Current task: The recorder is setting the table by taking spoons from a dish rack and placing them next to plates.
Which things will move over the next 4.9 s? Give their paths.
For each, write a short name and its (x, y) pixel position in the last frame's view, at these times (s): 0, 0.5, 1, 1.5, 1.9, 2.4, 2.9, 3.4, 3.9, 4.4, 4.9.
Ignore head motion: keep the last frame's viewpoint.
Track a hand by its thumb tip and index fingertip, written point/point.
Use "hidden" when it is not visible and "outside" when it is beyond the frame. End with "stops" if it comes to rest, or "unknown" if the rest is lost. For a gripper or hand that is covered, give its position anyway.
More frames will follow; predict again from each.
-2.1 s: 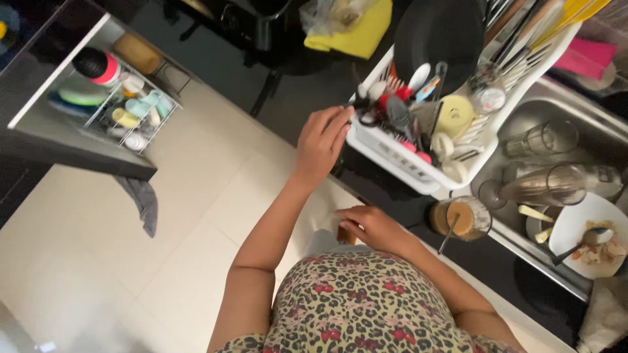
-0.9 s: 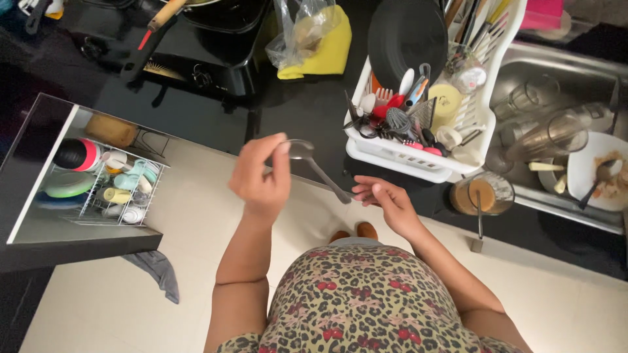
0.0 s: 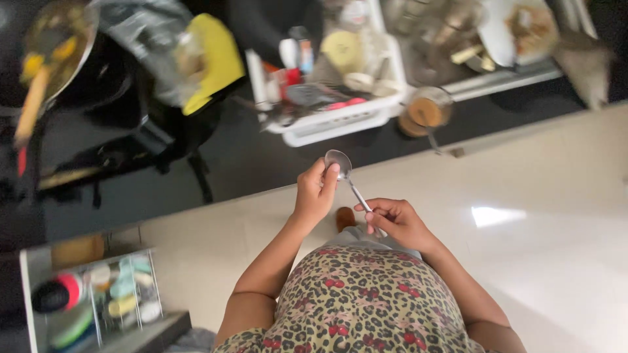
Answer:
metal spoon: (354, 190) (540, 244) outside outside outside outside outside outside outside outside outside
left hand: (337, 166)/(339, 179) (569, 200)/(564, 207) outside outside outside outside outside outside outside outside outside
right hand: (368, 217)/(358, 211) (534, 278)/(522, 263) outside outside outside outside outside outside outside outside outside

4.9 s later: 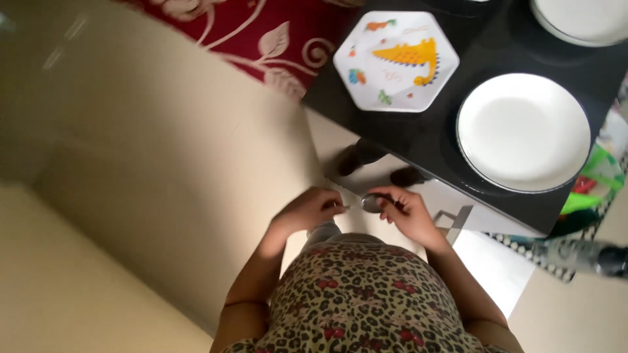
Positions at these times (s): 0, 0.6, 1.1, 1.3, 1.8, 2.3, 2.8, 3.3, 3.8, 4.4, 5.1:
metal spoon: (355, 205) (345, 119) (355, 108) (361, 105) (366, 104) (366, 102) (374, 99) (374, 99) (374, 99) hidden hidden
left hand: (342, 212)/(341, 212) (316, 102)/(318, 98) (331, 96)/(330, 87) (336, 93)/(333, 82) (339, 93)/(335, 74) (337, 92)/(334, 72) (344, 99)/(339, 87) (422, 236)/(423, 232) outside outside outside
right hand: (381, 202)/(370, 189) (374, 128)/(374, 117) (383, 120)/(389, 115) (393, 118)/(398, 114) (397, 113)/(403, 109) (400, 110)/(409, 107) (402, 132)/(410, 130) (433, 266)/(437, 259) outside outside outside

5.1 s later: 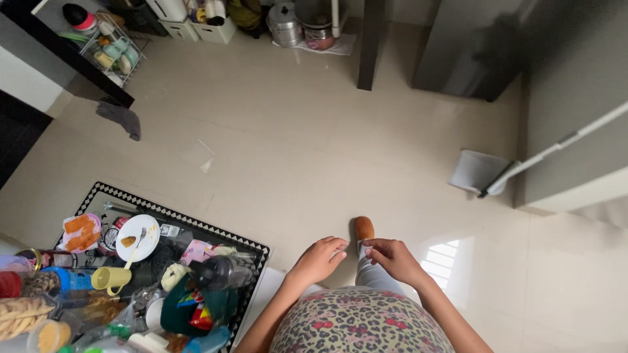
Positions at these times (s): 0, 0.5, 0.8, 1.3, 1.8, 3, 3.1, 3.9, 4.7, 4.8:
left hand: (342, 256)/(346, 249) (327, 124)/(331, 119) (295, 89)/(292, 83) (238, 5)/outside outside outside outside outside outside outside
right hand: (369, 253)/(363, 247) (349, 99)/(342, 96) (305, 68)/(302, 58) (241, 0)/outside outside outside outside outside outside outside

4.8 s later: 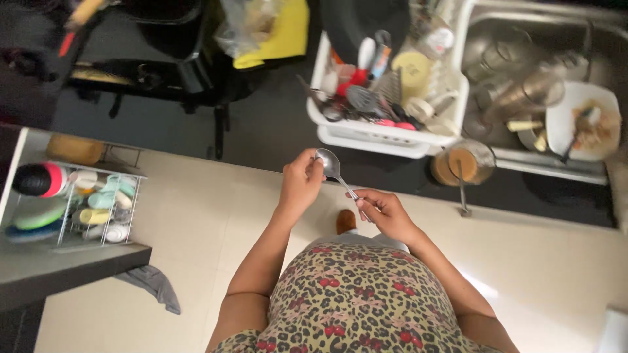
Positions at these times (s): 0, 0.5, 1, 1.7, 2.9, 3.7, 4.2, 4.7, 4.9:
metal spoon: (342, 182) (430, 245) outside outside outside outside outside outside outside
left hand: (319, 163)/(323, 159) (411, 214)/(405, 220) outside outside outside outside outside outside outside
right hand: (359, 203)/(349, 196) (447, 271)/(435, 267) outside outside outside outside outside outside outside

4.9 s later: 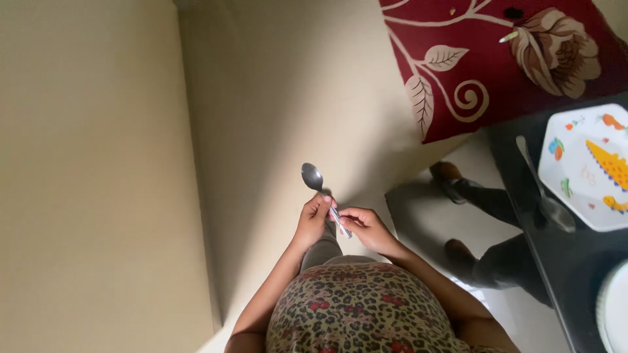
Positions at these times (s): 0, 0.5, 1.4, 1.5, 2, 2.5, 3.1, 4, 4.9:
metal spoon: (326, 199) (340, 75) (506, 18) (520, 18) (595, 16) outside outside outside outside
left hand: (328, 196)/(335, 207) (339, 79)/(342, 87) (492, 8)/(476, 15) (502, 8)/(486, 12) (576, 3)/(561, 4) outside outside outside outside
right hand: (342, 221)/(335, 218) (338, 94)/(336, 97) (516, 30)/(518, 28) (532, 34)/(547, 29) (613, 39)/(625, 39) outside outside outside outside

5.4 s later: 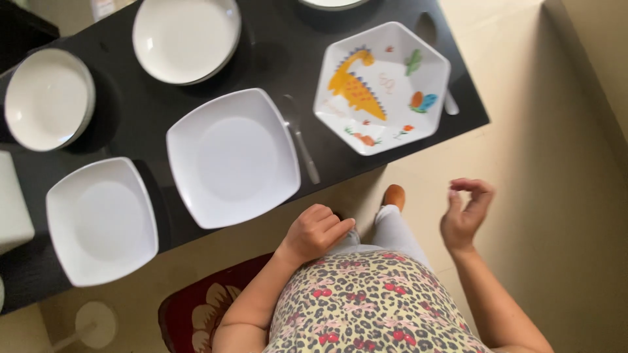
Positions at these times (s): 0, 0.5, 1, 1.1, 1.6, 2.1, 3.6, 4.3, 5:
left hand: (349, 225)/(354, 219) (544, 167)/(541, 166) (539, 143)/(531, 134) (544, 128)/(537, 118) outside outside outside outside outside
right hand: (453, 189)/(464, 182) (572, 170)/(577, 158) (604, 138)/(598, 112) (599, 127)/(589, 108) outside outside outside outside outside

